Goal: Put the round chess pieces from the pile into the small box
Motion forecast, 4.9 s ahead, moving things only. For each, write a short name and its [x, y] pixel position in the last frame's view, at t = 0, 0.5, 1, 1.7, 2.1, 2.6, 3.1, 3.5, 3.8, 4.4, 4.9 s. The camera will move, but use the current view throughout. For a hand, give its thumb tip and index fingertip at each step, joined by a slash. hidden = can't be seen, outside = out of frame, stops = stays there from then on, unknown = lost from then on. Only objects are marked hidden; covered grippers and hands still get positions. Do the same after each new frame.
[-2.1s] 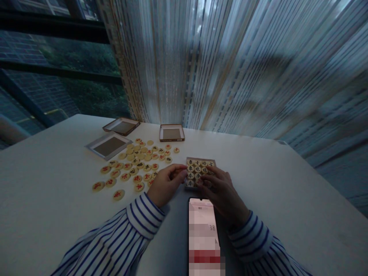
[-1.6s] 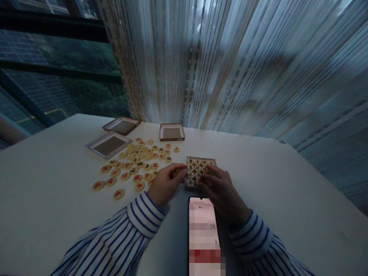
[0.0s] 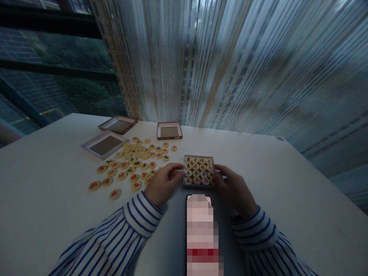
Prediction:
round wooden chess piece with red character: hidden hidden hidden hidden hidden hidden hidden [141, 174] [141, 175] [144, 177] [161, 177]
left hand: [185, 173]/[185, 169] [183, 174]/[183, 175] [177, 184]/[178, 187] [147, 185]/[151, 183] [136, 180]/[143, 172] [139, 181]/[145, 170] [139, 181]/[146, 169] [143, 179]/[146, 169] [142, 177]/[145, 170] [144, 181]/[144, 171] [161, 181]/[162, 171]
right hand: [216, 172]/[211, 167] [216, 170]/[213, 169] [214, 173]/[211, 172] [206, 178]/[204, 177] [193, 180]/[190, 178] [190, 186]/[187, 184] [191, 186]/[188, 185] [192, 186]/[189, 184] [194, 185]/[191, 183] [200, 181]/[197, 179] [202, 179]/[199, 177]

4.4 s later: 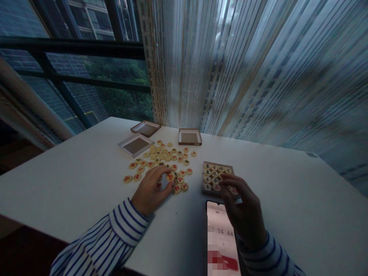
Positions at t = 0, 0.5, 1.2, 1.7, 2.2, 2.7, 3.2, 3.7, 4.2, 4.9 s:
round wooden chess piece with red character: [171, 176] [187, 179] [207, 182] [212, 185] [213, 185] [213, 185] [212, 184] [209, 185] stops
left hand: [171, 180]/[172, 172] [187, 182]/[187, 173] [208, 188]/[205, 175] [210, 191]/[211, 178] [209, 191]/[211, 178] [209, 185]/[209, 177] [209, 182]/[208, 177] [202, 174]/[201, 174] stops
right hand: [223, 187]/[220, 185] [225, 186]/[222, 183] [222, 189]/[217, 184] [218, 191]/[216, 183] [216, 192]/[216, 183] [215, 193]/[215, 182] [213, 188]/[212, 180] [211, 187]/[210, 182] [209, 188]/[208, 184] [210, 187]/[208, 185]

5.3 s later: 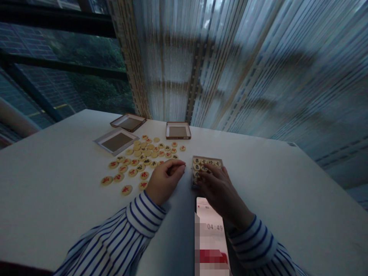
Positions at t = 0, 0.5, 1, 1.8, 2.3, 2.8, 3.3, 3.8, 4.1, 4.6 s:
round wooden chess piece with red character: hidden [168, 176] [168, 177] [168, 177] [172, 169] [181, 173] [193, 183] [196, 184] stops
left hand: [186, 167]/[185, 166] [170, 156]/[168, 155] [164, 177]/[168, 170] [169, 178]/[171, 170] [172, 172]/[175, 162] [183, 179]/[185, 169] [192, 187]/[193, 178] stops
right hand: [200, 182]/[198, 177] [203, 179]/[201, 175] [204, 179]/[201, 175] [203, 180]/[201, 175] [204, 180]/[201, 175] [204, 180]/[200, 175] [198, 190]/[195, 179] [195, 194]/[196, 179] [197, 193]/[197, 181] [197, 191]/[198, 180]

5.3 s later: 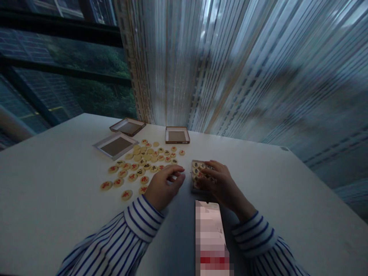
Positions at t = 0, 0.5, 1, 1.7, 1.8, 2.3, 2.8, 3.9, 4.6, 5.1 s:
round wooden chess piece with red character: hidden hidden hidden [170, 173] [170, 173] [170, 173] [170, 173] [169, 176] [197, 174] [210, 175]
left hand: [183, 175]/[184, 172] [182, 174]/[184, 171] [182, 173]/[183, 170] [169, 162]/[169, 160] [166, 159]/[165, 157] [143, 183]/[140, 173] [128, 201]/[128, 187] [154, 185]/[158, 178] [195, 175]/[193, 166] [211, 179]/[208, 173]
right hand: [201, 178]/[199, 173] [198, 179]/[195, 175] [201, 177]/[197, 176] [206, 171]/[204, 171] [206, 172]/[204, 172] [200, 178]/[199, 173] [176, 189]/[175, 177] [170, 181]/[166, 173] [199, 181]/[195, 169] [213, 182]/[210, 171]

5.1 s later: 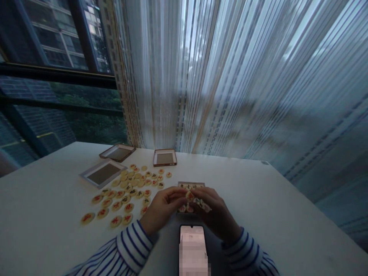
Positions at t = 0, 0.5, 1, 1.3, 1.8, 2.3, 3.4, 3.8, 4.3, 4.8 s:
left hand: [189, 200]/[188, 195] [188, 200]/[188, 196] [181, 200]/[182, 194] [177, 201]/[180, 196] [176, 201]/[179, 197] [175, 200]/[178, 196] [175, 200]/[179, 196] [174, 199]/[177, 195] [159, 193]/[160, 190] [143, 207]/[145, 200]
right hand: [191, 204]/[189, 193] [191, 204]/[188, 195] [196, 198]/[194, 191] [197, 197]/[195, 190] [192, 201]/[190, 196] [191, 202]/[188, 197] [192, 201]/[190, 200] [195, 196]/[192, 195] [195, 197]/[193, 196] [184, 206]/[182, 206]

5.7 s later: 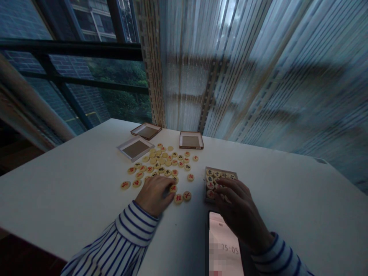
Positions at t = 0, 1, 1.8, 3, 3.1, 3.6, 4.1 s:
round wooden chess piece with red character: [173, 189] [201, 179] [231, 189] [233, 191] [232, 191] [224, 185] [216, 180]
left hand: [172, 190]/[175, 184] [203, 184]/[205, 172] [230, 195]/[232, 183] [230, 194]/[228, 185] [232, 193]/[228, 185] [225, 188]/[223, 180] [218, 180]/[214, 176]
right hand: [216, 194]/[215, 193] [234, 191]/[231, 190] [239, 196]/[234, 187] [235, 198]/[235, 189] [234, 199]/[234, 188] [236, 195]/[235, 185] [231, 191]/[229, 183]

